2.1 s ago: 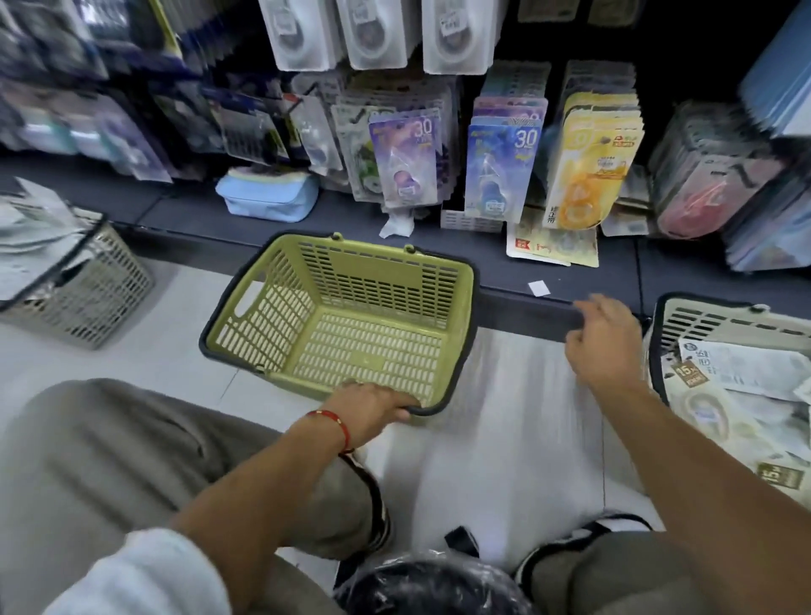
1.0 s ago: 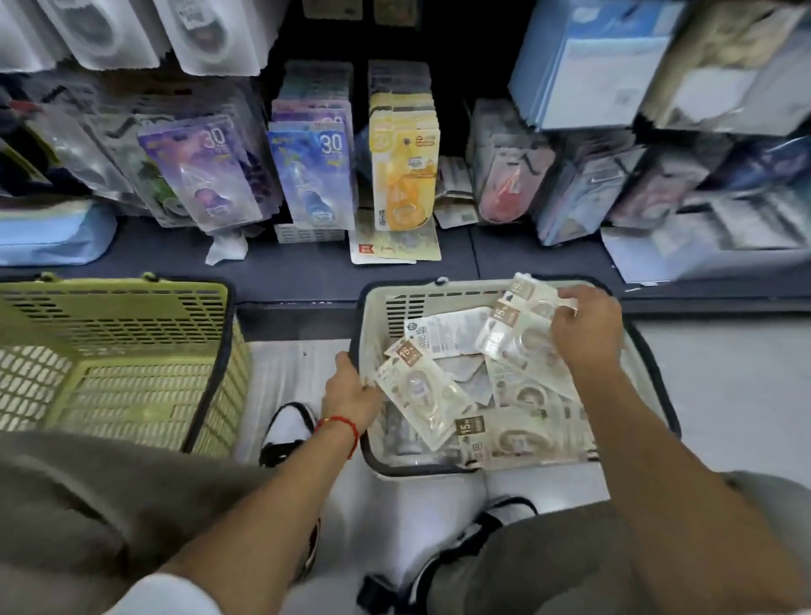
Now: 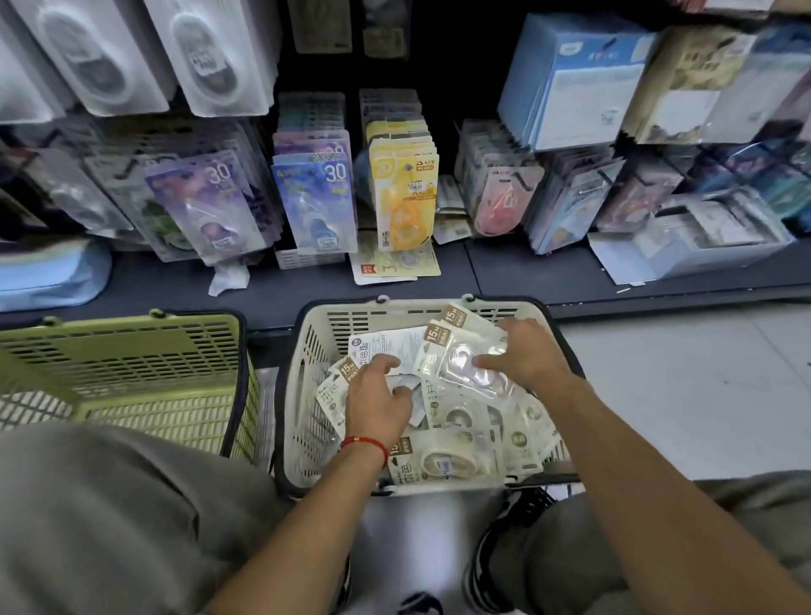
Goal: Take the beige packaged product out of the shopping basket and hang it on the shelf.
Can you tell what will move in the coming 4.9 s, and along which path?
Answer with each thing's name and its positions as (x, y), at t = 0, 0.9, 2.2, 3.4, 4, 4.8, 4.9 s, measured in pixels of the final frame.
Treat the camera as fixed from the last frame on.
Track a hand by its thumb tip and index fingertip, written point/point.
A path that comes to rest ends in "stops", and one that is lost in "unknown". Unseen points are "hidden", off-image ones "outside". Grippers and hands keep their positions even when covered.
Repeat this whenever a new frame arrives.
beige correction tape pack: (461, 368) (472, 241) (395, 263) outside outside outside outside
beige correction tape pack: hidden hidden (356, 261) outside (174, 39) (320, 14) (315, 15)
beige correction tape pack: hidden (369, 314) (338, 262) outside (89, 7) (172, 69) (167, 65)
left hand: (399, 386)/(398, 360) (372, 312)/(354, 296) (389, 282)/(361, 255) outside (195, 34)/outside (136, 17)/(119, 16) (131, 14)/(113, 14)
right hand: (472, 359)/(496, 334) (481, 257)/(484, 265) (418, 234)/(421, 222) (315, 18)/(333, 2) (337, 29)/(354, 33) (320, 9)/(324, 2) (312, 9)/(318, 1)

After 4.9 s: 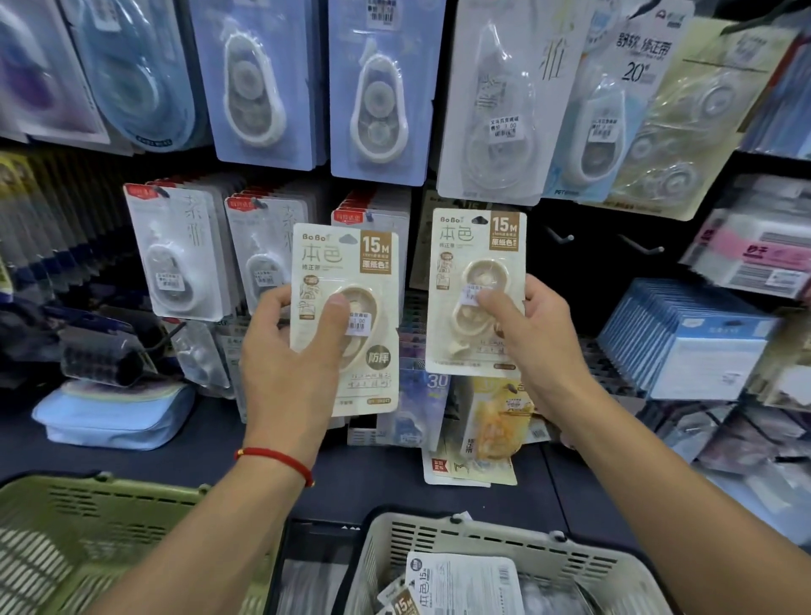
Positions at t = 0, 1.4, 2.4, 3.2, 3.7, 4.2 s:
beige correction tape pack: (475, 293) (431, 226) hidden hidden hidden hidden
beige correction tape pack: (345, 318) (476, 296) (451, 269) stops
left hand: (338, 292)/(322, 288) (446, 371)/(420, 289) (390, 415)/(399, 346) outside/(459, 599) outside/(471, 607) outside
right hand: (478, 294)/(475, 278) (495, 289)/(478, 290) (479, 410)/(471, 412) outside/(499, 605) outside (542, 597)/(542, 589)

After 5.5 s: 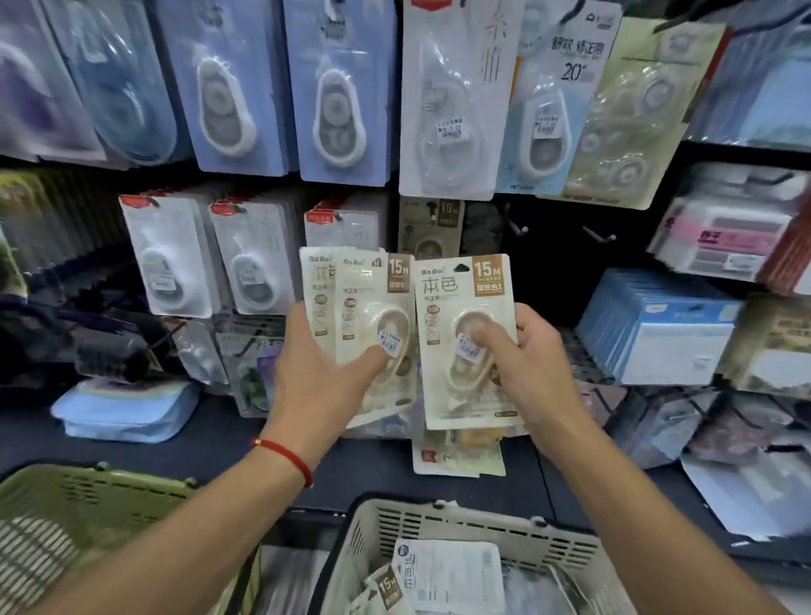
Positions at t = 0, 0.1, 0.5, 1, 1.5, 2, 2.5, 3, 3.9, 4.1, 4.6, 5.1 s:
beige correction tape pack: (466, 342) (455, 303) (438, 287) (428, 247) (412, 229) (412, 229) hidden hidden hidden hidden hidden hidden
beige correction tape pack: (378, 336) (352, 313) (310, 290) (317, 292) (361, 312) (435, 288) (431, 246) (411, 209) hidden hidden hidden hidden
beige correction tape pack: (319, 311) (299, 295) (265, 276) (281, 284) (316, 296) (338, 310) (356, 298) (425, 309) (436, 248) (434, 240) (417, 237) (417, 237)
beige correction tape pack: hidden hidden hidden hidden hidden hidden hidden hidden hidden hidden outside (633, 588)
left hand: (385, 346)/(343, 303) (366, 328)/(317, 284) (325, 315)/(275, 272) (346, 310)/(291, 278) (372, 329)/(330, 285) (341, 312)/(310, 282) (351, 311)/(321, 271) (407, 319)/(386, 267) (364, 361)/(368, 299) (358, 368)/(372, 306) (433, 547)/(453, 521) (495, 605)/(503, 576)
right hand: (470, 322)/(468, 310) (459, 286)/(459, 280) (441, 262)/(447, 269) (442, 255)/(455, 255) (385, 302)/(387, 299) (448, 272)/(461, 267) (441, 249)/(459, 252) (426, 305)/(422, 299) (439, 252)/(457, 248) (440, 256)/(458, 262) (566, 565)/(579, 565) (683, 583)/(657, 584)

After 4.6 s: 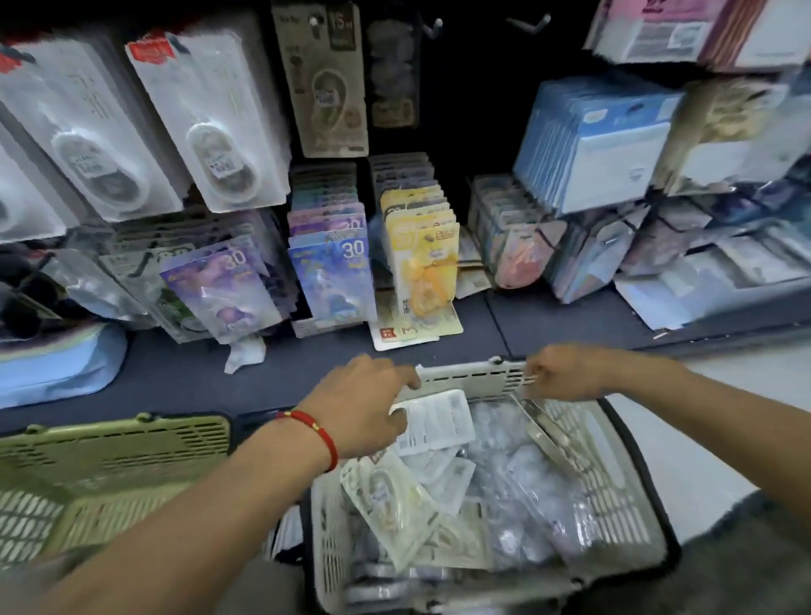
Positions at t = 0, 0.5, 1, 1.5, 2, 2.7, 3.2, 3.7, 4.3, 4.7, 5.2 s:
beige correction tape pack: hidden (557, 446) (530, 416) (530, 402) (437, 309) (321, 122) (324, 84) hidden hidden hidden hidden
beige correction tape pack: (555, 434) (577, 390) (446, 419) (430, 421) (352, 297) (207, 179) (261, 183) (367, 143) (361, 115) (355, 98) (355, 98)
left hand: (400, 406)/(416, 380) (465, 435)/(468, 412) (443, 435)/(439, 408) (426, 425)/(423, 403) (412, 323)/(384, 298) (184, 163)/(132, 144) (229, 169)/(189, 157) (301, 177)/(255, 120) (257, 214)/(246, 151) (268, 234)/(258, 161) (278, 250)/(273, 181)
right hand: (522, 388)/(533, 385) (619, 375)/(598, 382) (541, 444)/(535, 424) (549, 419)/(536, 412) (446, 290)/(432, 278) (347, 97)/(355, 93) (340, 91)/(367, 106) (347, 116)/(332, 115) (347, 99)/(358, 99) (335, 159)/(321, 112) (354, 194)/(335, 158)

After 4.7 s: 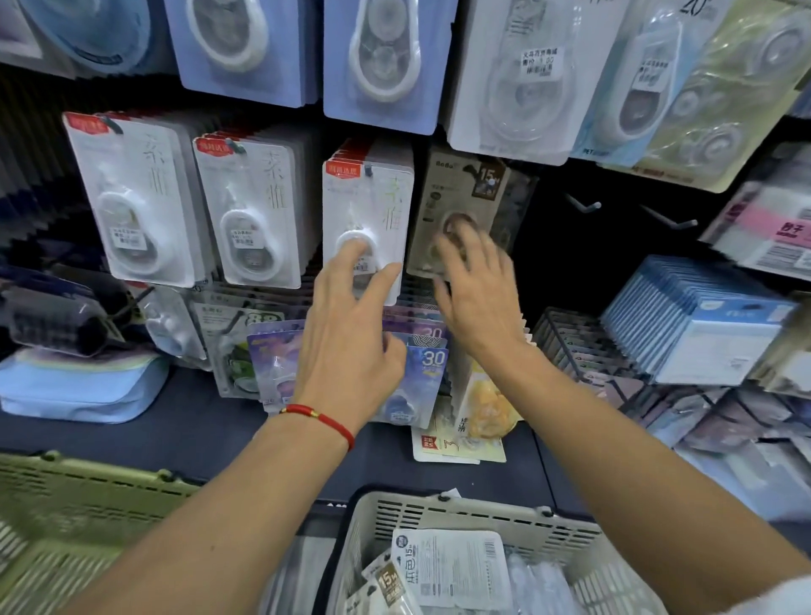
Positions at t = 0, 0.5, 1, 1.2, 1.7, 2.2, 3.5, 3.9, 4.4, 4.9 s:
beige correction tape pack: (456, 216) (455, 214) (433, 207) (433, 207) (433, 207) (433, 207) (433, 207) (433, 207) hidden hidden
beige correction tape pack: hidden hidden hidden hidden outside outside (614, 533) (726, 373) (591, 254) (569, 151)
beige correction tape pack: (451, 568) (451, 568) (451, 568) (451, 568) (452, 567) (453, 565) (456, 438) (449, 304) (367, 255) (427, 292)
beige correction tape pack: (383, 591) (383, 591) (383, 591) outside outside outside (457, 495) (450, 294) (299, 200) (352, 254)
left hand: (381, 338)/(394, 271) (383, 355)/(400, 291) (392, 586)/(410, 554) outside/(400, 593) (436, 573)/(425, 552) (346, 547)/(340, 524) (466, 477)/(430, 430) (486, 333)/(433, 282) (372, 268)/(282, 213) (435, 306)/(366, 260)
right hand: (447, 276)/(448, 235) (457, 312)/(446, 274) outside/(430, 592) outside/(418, 587) (463, 561)/(446, 555) (514, 582)/(491, 552) (563, 465)/(540, 470) (535, 326)/(534, 315) (506, 264)/(508, 266) (443, 301)/(443, 299)

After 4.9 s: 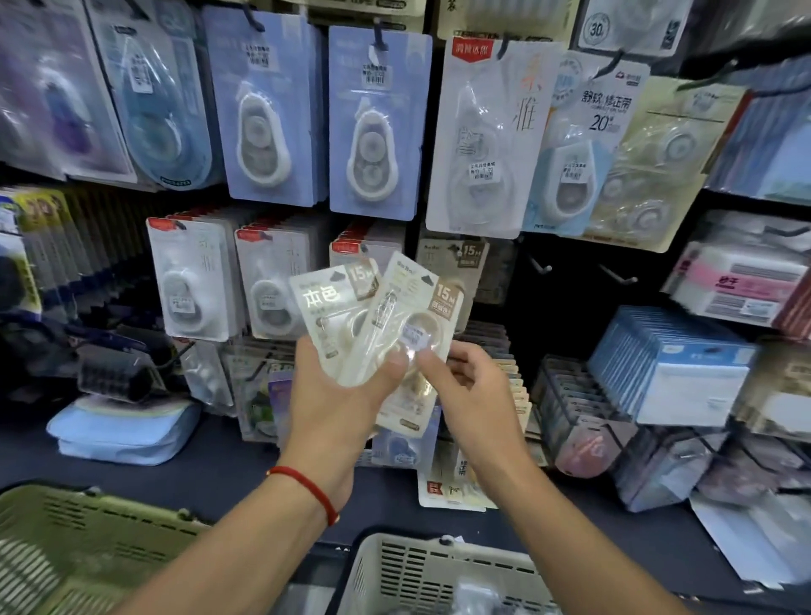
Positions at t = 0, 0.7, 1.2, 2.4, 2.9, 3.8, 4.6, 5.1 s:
beige correction tape pack: (405, 342) (463, 323) (471, 245) hidden hidden hidden hidden hidden
beige correction tape pack: (336, 317) (334, 318) (458, 329) (447, 292) (447, 299) stops
beige correction tape pack: outside outside outside outside outside outside (486, 554) (494, 351)
beige correction tape pack: outside outside outside outside outside (364, 570) (394, 501) (344, 344)
left hand: (409, 353)/(359, 318) (347, 326)/(316, 310) (449, 361)/(423, 302) (388, 392)/(390, 324) outside/(379, 580) (380, 609)/(371, 588) (440, 514)/(428, 499) (375, 348)/(343, 323)
right hand: (420, 350)/(423, 347) (469, 326)/(492, 303) (474, 323)/(460, 324) (438, 360)/(423, 319) outside outside (482, 514)/(478, 500) (481, 332)/(499, 325)

